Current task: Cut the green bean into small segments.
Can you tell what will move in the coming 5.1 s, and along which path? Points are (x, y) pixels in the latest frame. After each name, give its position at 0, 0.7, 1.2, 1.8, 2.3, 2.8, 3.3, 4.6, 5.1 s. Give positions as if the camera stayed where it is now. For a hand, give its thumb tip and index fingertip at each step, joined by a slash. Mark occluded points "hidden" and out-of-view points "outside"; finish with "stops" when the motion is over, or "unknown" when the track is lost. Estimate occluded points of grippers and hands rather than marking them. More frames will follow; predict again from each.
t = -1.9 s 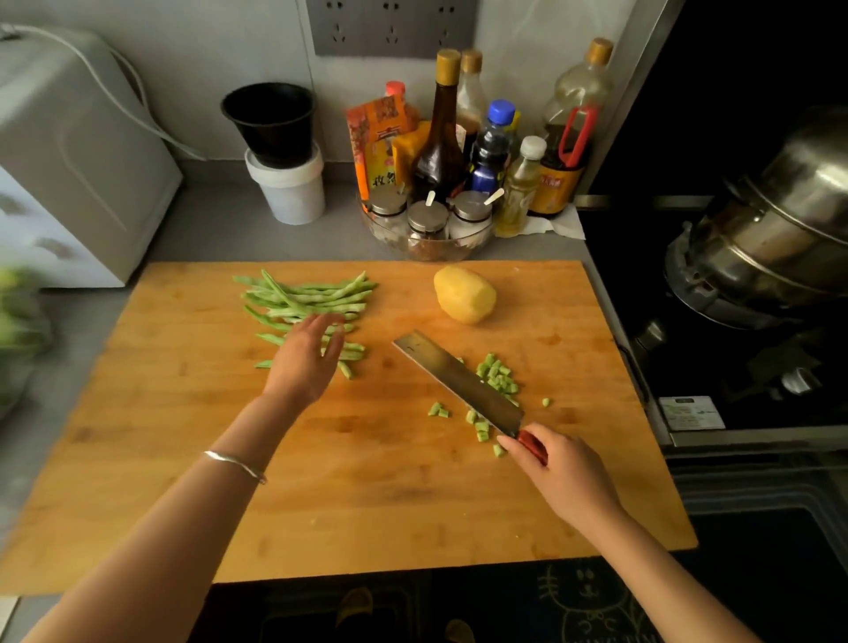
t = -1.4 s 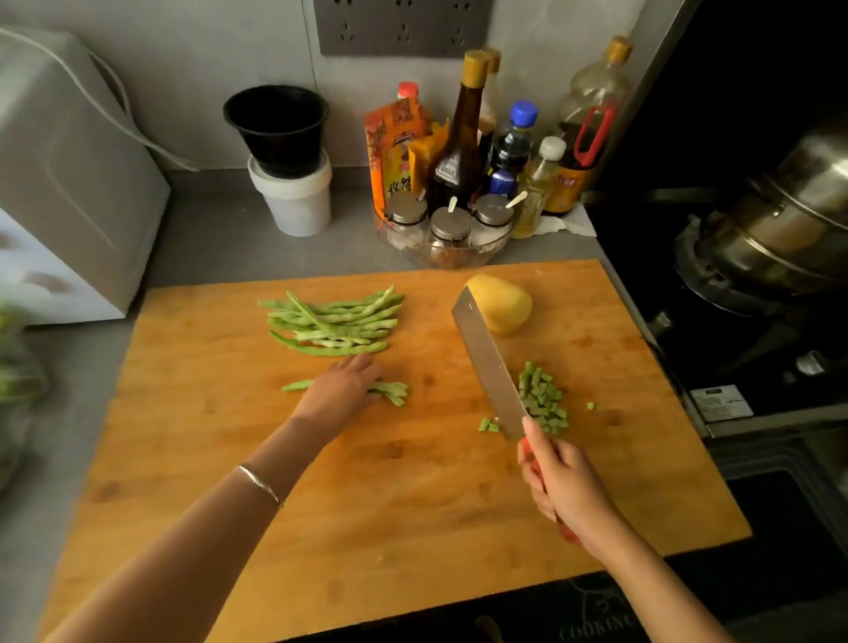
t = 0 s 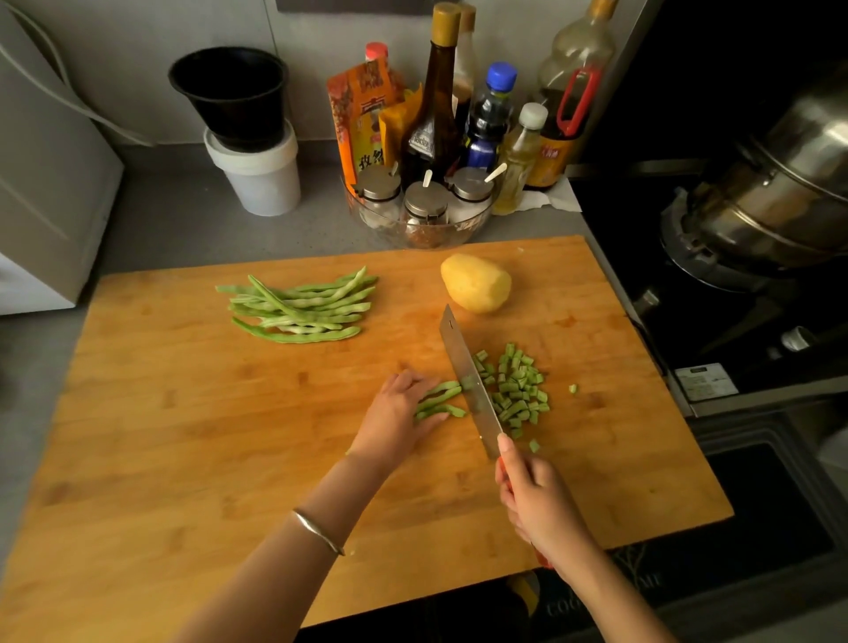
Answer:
cleaver with red handle: (478, 398) (478, 390) (467, 394) (465, 385) (465, 396) (485, 393) (467, 378) (462, 394) (476, 384)
left hand: (442, 411)/(439, 374) (436, 410)/(431, 388) (437, 407)/(430, 390) (442, 413)/(429, 383) (432, 412)/(428, 389) (436, 404)/(432, 382) (434, 401)/(430, 381) (428, 409)/(421, 391) (431, 409)/(421, 386)
right hand: (498, 436)/(500, 486) (499, 433)/(500, 485) (491, 434)/(496, 489) (488, 423)/(493, 477) (487, 433)/(492, 487) (506, 433)/(508, 484) (489, 420)/(491, 476) (480, 430)/(485, 488) (493, 418)/(491, 473)

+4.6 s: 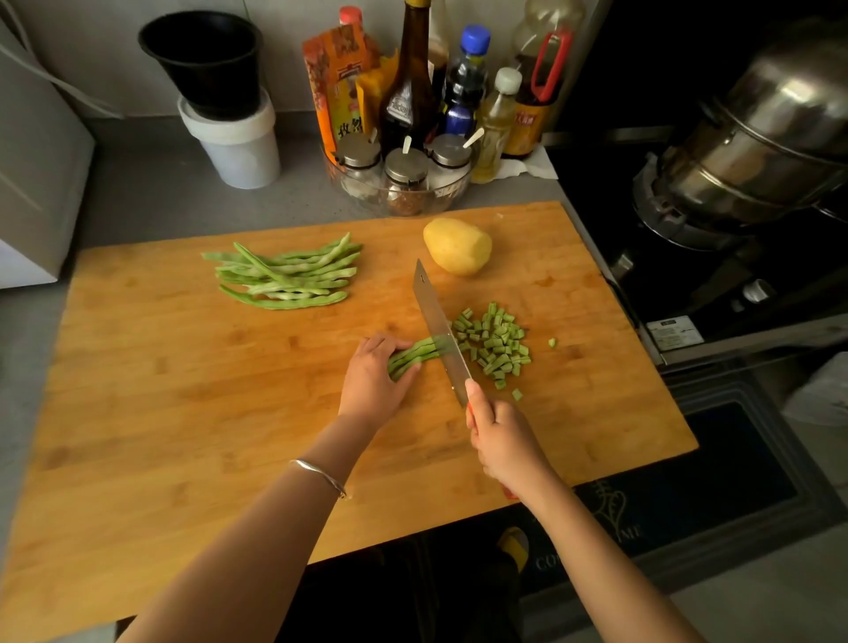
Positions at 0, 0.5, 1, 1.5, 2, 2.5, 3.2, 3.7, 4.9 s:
cleaver with red handle: (448, 345) (460, 335) (433, 339) (436, 339) (436, 340) (444, 330) (455, 338) (424, 338) (463, 330)
right hand: (466, 377)/(472, 429) (477, 365)/(477, 416) (449, 370)/(454, 422) (459, 372)/(464, 423) (459, 361)/(463, 414) (466, 362)/(469, 414) (474, 367)/(475, 420) (442, 368)/(450, 423) (486, 364)/(481, 411)

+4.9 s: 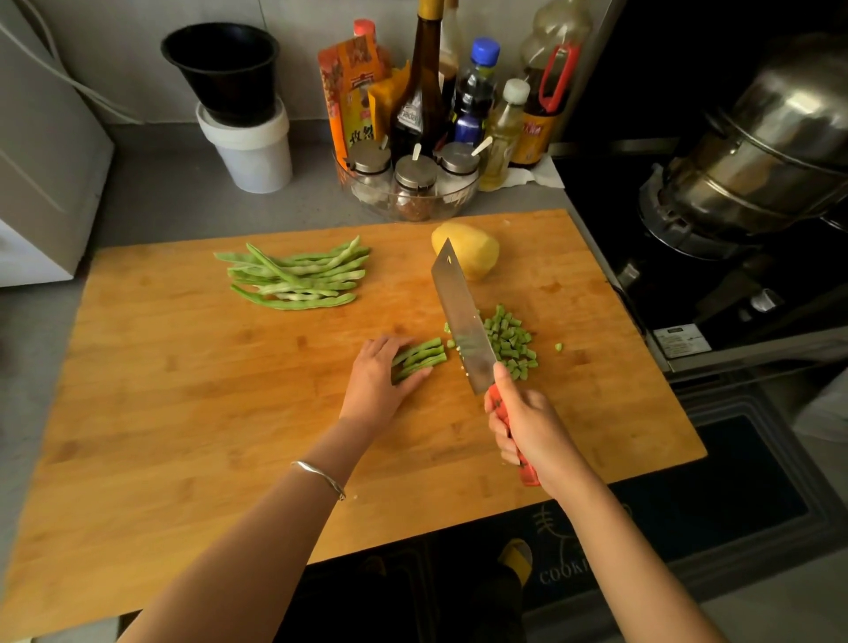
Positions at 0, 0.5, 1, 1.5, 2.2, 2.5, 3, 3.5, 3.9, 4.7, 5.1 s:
cleaver with red handle: (470, 331) (440, 337) (449, 332) (425, 329) (433, 340) (424, 324) (420, 333) (417, 341) (460, 311) (472, 308) (442, 326)
left hand: (427, 367)/(412, 342) (420, 370)/(413, 350) (419, 374)/(404, 348) (414, 373)/(407, 351) (417, 369)/(409, 348) (417, 367)/(411, 347) (407, 375)/(397, 351) (402, 373)/(395, 359) (410, 363)/(401, 340) (434, 361)/(406, 327) (426, 376)/(413, 350)
right hand: (493, 366)/(488, 412) (461, 364)/(466, 418) (474, 365)/(478, 417) (446, 353)/(451, 405) (455, 371)/(460, 422) (443, 348)/(447, 398) (442, 365)/(450, 416) (438, 370)/(451, 422) (480, 341)/(480, 390) (494, 345)/(494, 392) (465, 361)/(471, 409)

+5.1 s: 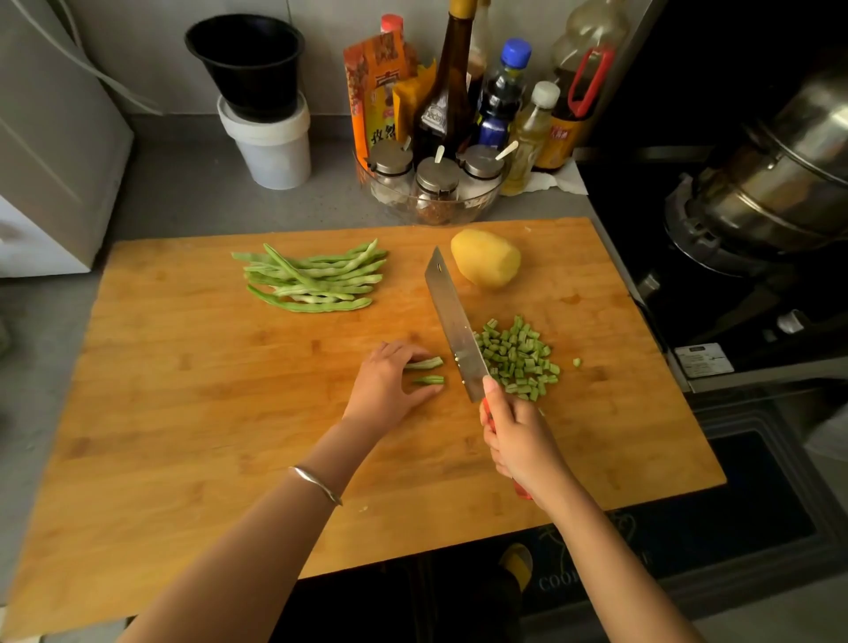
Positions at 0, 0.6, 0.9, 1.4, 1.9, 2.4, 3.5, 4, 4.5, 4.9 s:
cleaver with red handle: (461, 339) (440, 356) (433, 351) (421, 346) (413, 353) (463, 348) (451, 310) (436, 351) (474, 353) (468, 359)
small bunch of green beans: hidden hidden hidden hidden hidden hidden (331, 320) (341, 363) (371, 369) (386, 385)
left hand: (441, 387)/(428, 359) (420, 380)/(415, 363) (423, 382)/(417, 371) (407, 385)/(399, 369) (403, 379)/(402, 373) (417, 388)/(407, 358) (351, 329)/(349, 292) (362, 360)/(364, 333) (398, 350)/(404, 319) (414, 387)/(405, 345)
right hand: (484, 377)/(487, 427) (461, 394)/(463, 446) (452, 388)/(452, 443) (447, 383)/(452, 436) (435, 387)/(441, 439) (485, 387)/(489, 441) (474, 351)/(476, 400) (455, 378)/(452, 427) (494, 385)/(492, 434) (488, 390)/(487, 441)

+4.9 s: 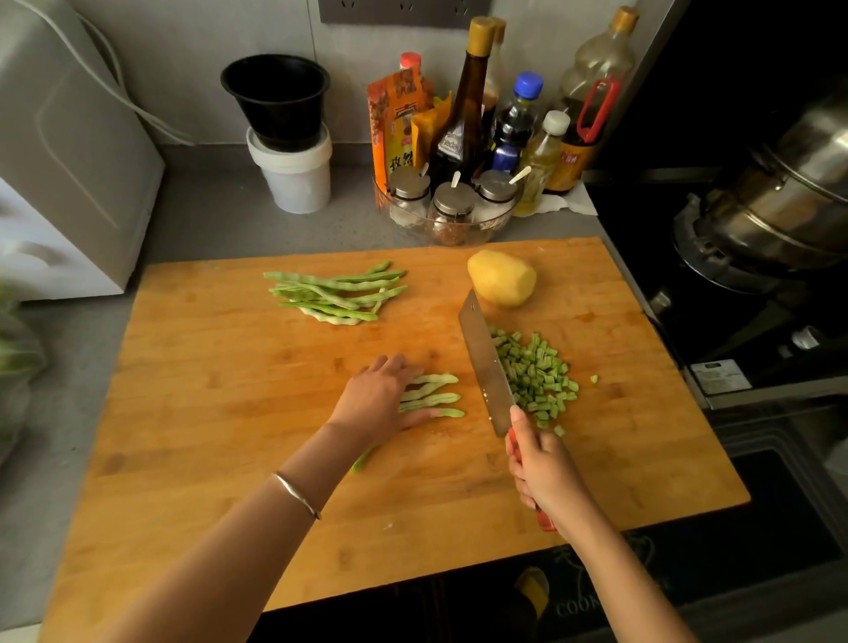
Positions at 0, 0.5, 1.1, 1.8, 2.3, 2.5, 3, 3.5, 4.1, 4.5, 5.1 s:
small bunch of green beans: (408, 402) (425, 399) (420, 391) (418, 396) (422, 399) (424, 398) (429, 394) (427, 392) (427, 395) stops
left hand: (436, 404)/(425, 362) (438, 381)/(434, 363) (429, 368)/(428, 364) (426, 365)/(421, 349) (424, 362)/(428, 361) (438, 366)/(430, 351) (464, 403)/(453, 357) (452, 399)/(436, 366) (451, 405)/(448, 376) stops

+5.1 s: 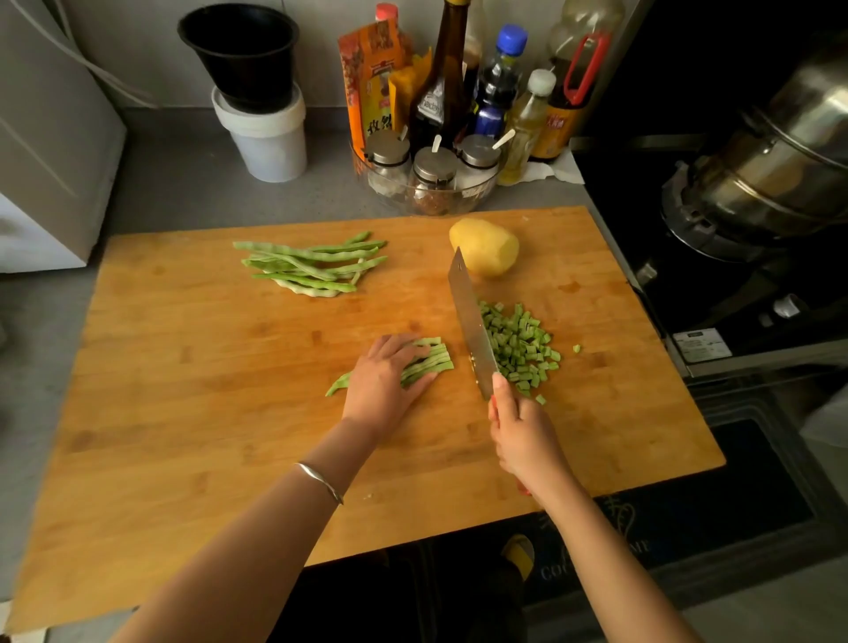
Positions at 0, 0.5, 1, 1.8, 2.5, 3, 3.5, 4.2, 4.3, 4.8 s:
cleaver with red handle: (476, 338) (447, 348) (464, 340) (453, 345) (466, 342) stops
left hand: (433, 372)/(426, 350) (431, 376)/(420, 352) (431, 373)/(418, 347) (422, 381)/(407, 336) (420, 362)/(419, 347) (402, 328)/(398, 323) (394, 314)/(396, 302) (406, 333)/(403, 328) (403, 329)/(401, 321) (396, 315)/(399, 313)
right hand: (493, 371)/(495, 425) (469, 381)/(473, 435) (483, 369)/(484, 425) (476, 376)/(478, 428) (486, 372)/(489, 423) stops

